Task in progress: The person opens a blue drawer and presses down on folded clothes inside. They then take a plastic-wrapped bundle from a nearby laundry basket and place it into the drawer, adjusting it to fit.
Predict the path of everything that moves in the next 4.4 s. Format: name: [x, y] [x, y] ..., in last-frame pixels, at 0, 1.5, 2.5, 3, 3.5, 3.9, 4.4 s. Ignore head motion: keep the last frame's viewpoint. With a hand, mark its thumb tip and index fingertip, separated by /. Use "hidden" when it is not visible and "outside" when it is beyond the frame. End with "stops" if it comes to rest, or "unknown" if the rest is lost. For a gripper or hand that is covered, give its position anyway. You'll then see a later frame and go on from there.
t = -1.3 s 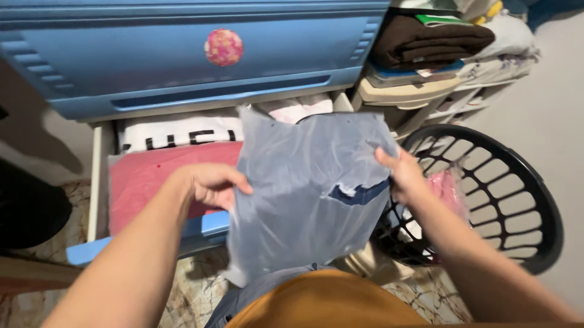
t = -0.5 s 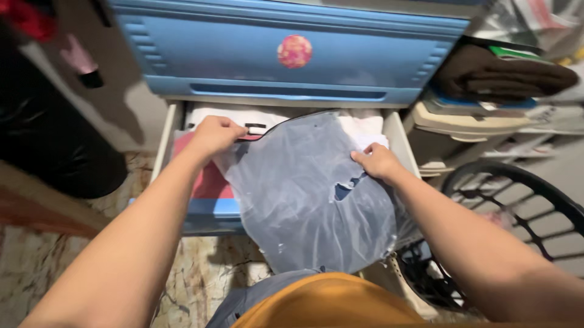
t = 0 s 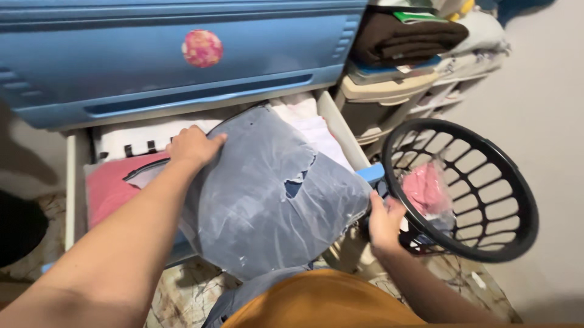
plastic-wrapped dark blue clothing bundle: [269, 190] [219, 209] [214, 183] [209, 177] [195, 175] [196, 172] [194, 164]
left hand: [224, 138]/[199, 138] [115, 198]/[102, 187] [107, 174]/[108, 159] [111, 168]/[97, 150] [169, 147]/[149, 132] [177, 149]/[154, 134] [167, 140]/[150, 128]
right hand: [375, 190]/[388, 194] [293, 157]/[284, 133] [276, 134]/[265, 122] [261, 122]/[254, 115] [185, 159]/[185, 134] [185, 156]/[182, 130] [176, 143]/[179, 123]

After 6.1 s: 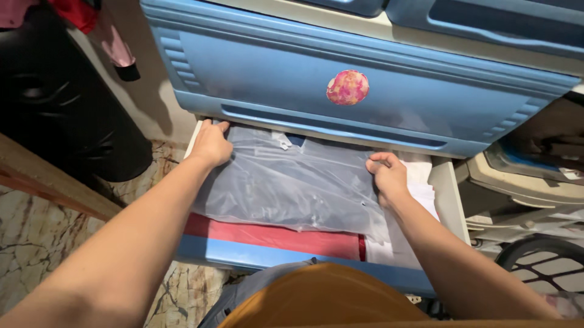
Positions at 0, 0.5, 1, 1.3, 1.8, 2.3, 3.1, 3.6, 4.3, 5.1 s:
plastic-wrapped dark blue clothing bundle: [292, 180] [294, 170] [289, 173] [284, 175] [285, 175] [281, 176] [275, 178] [280, 172] [285, 175] [284, 177]
left hand: [223, 144]/[228, 122] [228, 143]/[229, 129] [222, 146]/[225, 120] [273, 162]/[251, 130] [253, 182]/[238, 140] [273, 185]/[254, 139] [267, 157]/[257, 129] [270, 153]/[259, 131] [255, 184]/[233, 140] [247, 199]/[212, 147]
right hand: [368, 164]/[371, 157] [362, 158]/[363, 151] [365, 163]/[372, 152] [361, 183]/[373, 185] [343, 194]/[374, 170] [299, 195]/[320, 160] [280, 164]/[291, 137] [281, 157]/[297, 137] [340, 177]/[356, 153] [372, 200]/[377, 190]

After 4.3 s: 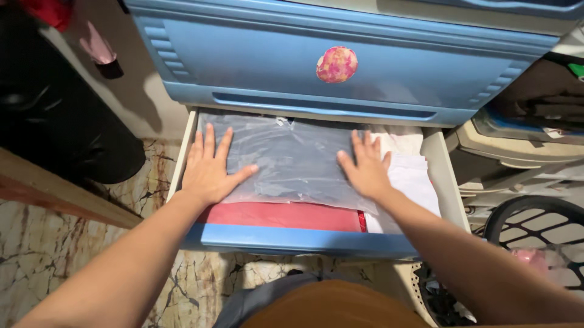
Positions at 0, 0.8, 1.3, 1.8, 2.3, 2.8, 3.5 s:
left hand: [255, 170]/[228, 128] [248, 186]/[208, 137] [191, 171]/[186, 158] [273, 180]/[249, 144] [274, 180]/[243, 137] [269, 159]/[244, 131] [255, 176]/[230, 140]
right hand: [338, 157]/[352, 132] [371, 177]/[375, 167] [359, 181]/[373, 180] [246, 152]/[246, 126] [277, 122]/[296, 118] [301, 185]/[305, 154] [354, 182]/[362, 156]

